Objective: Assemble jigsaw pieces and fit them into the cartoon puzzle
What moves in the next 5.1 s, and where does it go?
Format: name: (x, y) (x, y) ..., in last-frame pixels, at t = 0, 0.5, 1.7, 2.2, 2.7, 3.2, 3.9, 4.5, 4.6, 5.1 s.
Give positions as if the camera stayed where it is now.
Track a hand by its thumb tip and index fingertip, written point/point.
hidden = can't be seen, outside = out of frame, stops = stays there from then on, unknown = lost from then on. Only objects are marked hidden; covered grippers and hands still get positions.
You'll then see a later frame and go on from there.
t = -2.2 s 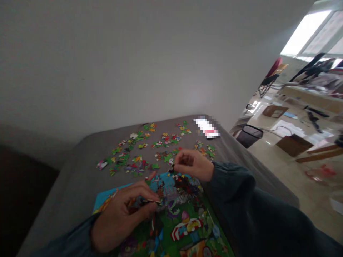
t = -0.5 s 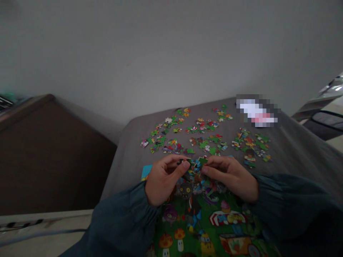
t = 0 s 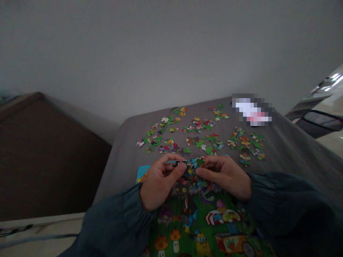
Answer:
green jigsaw piece with brown jacket and red tie: (179, 163) (184, 165) (184, 161) (181, 159) (183, 163) (184, 163) (190, 173) (186, 168) (183, 167) (181, 161)
green jigsaw piece with blue patch: (199, 163) (197, 164) (199, 157) (199, 159) (197, 160) (197, 158) (198, 154) (197, 156) stops
left hand: (193, 167)/(182, 165) (191, 163)/(183, 163) (187, 163)/(180, 162) (184, 156)/(176, 155) (188, 159)/(188, 155) (194, 167)/(186, 159) (203, 178)/(190, 172) (194, 172)/(186, 166) (193, 170)/(184, 167) (190, 162)/(182, 153)
right hand: (191, 177)/(198, 176) (190, 176)/(199, 176) (195, 161)/(197, 172) (192, 166)/(196, 175) (191, 166)/(195, 175) (193, 165)/(198, 174) (195, 158)/(199, 160) (195, 161)/(198, 157) (195, 162)/(198, 156) (193, 162)/(201, 161)

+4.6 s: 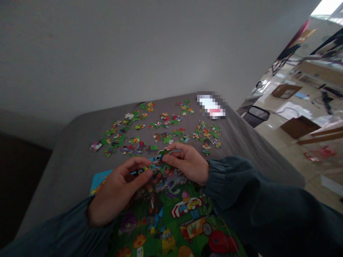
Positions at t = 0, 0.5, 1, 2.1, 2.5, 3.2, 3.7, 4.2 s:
green jigsaw piece with brown jacket and red tie: (147, 168) (144, 163) (143, 160) (144, 172) (139, 168) (143, 170) (147, 167) (153, 172)
green jigsaw piece with blue patch: (161, 155) (160, 155) (166, 153) (159, 166) (159, 168) (160, 164) (160, 160) (162, 157)
left hand: (156, 170)/(150, 167) (151, 163)/(148, 153) (151, 166)/(146, 156) (157, 170)/(150, 167) (153, 164)/(146, 165) (157, 167)/(149, 165) (148, 157)/(150, 161) (162, 176)/(158, 168)
right hand: (158, 161)/(164, 154) (156, 162)/(167, 159) (165, 155)/(171, 157) (154, 179)/(162, 174) (154, 179)/(166, 181) (152, 178)/(164, 180) (154, 166)/(165, 172) (158, 161)/(166, 170)

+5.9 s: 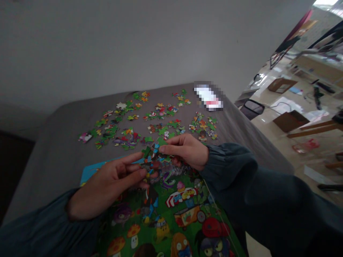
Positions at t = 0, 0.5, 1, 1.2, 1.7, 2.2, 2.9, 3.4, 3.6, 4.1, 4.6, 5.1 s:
green jigsaw piece with brown jacket and red tie: (148, 156) (149, 161) (148, 160) (147, 160) (147, 159) (147, 158) (134, 147) (135, 148) (134, 153) (131, 153) (144, 162) (145, 166)
green jigsaw piece with blue patch: (159, 146) (158, 149) (157, 152) (157, 152) (156, 150) (156, 151) (154, 152) (153, 151) (152, 153) (158, 149) (152, 156) (154, 156)
left hand: (153, 171)/(147, 152) (158, 182)/(153, 180) (158, 174)/(151, 181) (159, 172)/(150, 182) (154, 164)/(151, 175) (154, 164)/(147, 177) (138, 151)/(136, 162) (145, 156)/(141, 166) (148, 160)/(141, 168) (144, 162)/(138, 164) (160, 177)/(154, 176) (154, 171)/(153, 170)
right hand: (153, 151)/(160, 155) (151, 158)/(160, 162) (150, 160)/(163, 164) (149, 162)/(162, 165) (148, 161)/(160, 164) (153, 157)/(161, 164) (148, 161)/(159, 168) (150, 157)/(159, 167) (145, 165)/(156, 170) (156, 150)/(156, 141) (151, 162)/(154, 156) (152, 161)/(157, 153)

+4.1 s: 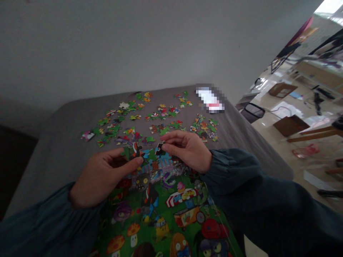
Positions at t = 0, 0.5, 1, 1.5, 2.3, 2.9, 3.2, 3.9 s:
green jigsaw piece with brown jacket and red tie: (133, 151) (146, 161) (146, 165) (146, 166) (153, 147) (145, 153) (144, 153) (146, 151)
green jigsaw piece with blue patch: (160, 148) (154, 155) (155, 156) (157, 157) (168, 139) (162, 147) (156, 156) (158, 155)
left hand: (146, 161)/(139, 163) (161, 176)/(155, 175) (155, 170)/(155, 169) (155, 170)/(152, 160) (149, 158)/(150, 148) (139, 149)/(140, 159) (149, 155)/(142, 158) (146, 153)/(143, 157)
right hand: (158, 150)/(158, 141) (153, 161)/(155, 156) (153, 160)/(159, 153) (154, 170)/(155, 159) (164, 145)/(161, 136) (160, 155)/(156, 144) (156, 167)/(150, 155) (156, 165)/(150, 149)

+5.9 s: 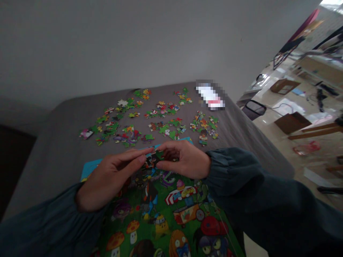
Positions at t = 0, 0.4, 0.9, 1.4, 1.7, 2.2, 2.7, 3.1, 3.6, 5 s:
green jigsaw piece with brown jacket and red tie: (148, 157) (150, 158) (147, 157) (144, 181) (145, 195) (147, 197) (149, 192) (147, 194) (147, 190) (147, 190)
green jigsaw piece with blue patch: (156, 158) (156, 159) (157, 157) (154, 180) (154, 198) (153, 204) (155, 200) (151, 204) (152, 201) (152, 201)
left hand: (150, 157)/(155, 151) (152, 157)/(154, 152) (153, 162)/(148, 144) (148, 185)/(146, 144) (146, 200)/(157, 159) (145, 188)/(158, 164) (147, 198)/(153, 158) (146, 196)/(153, 159) (137, 167)/(143, 143) (137, 170)/(146, 154)
right hand: (154, 168)/(154, 159) (154, 170)/(153, 162) (153, 170)/(156, 161) (154, 187)/(139, 157) (153, 205)/(139, 178) (154, 204)/(142, 181) (154, 191)/(142, 175) (158, 213)/(153, 210) (176, 136)/(166, 136) (192, 116)/(185, 113)

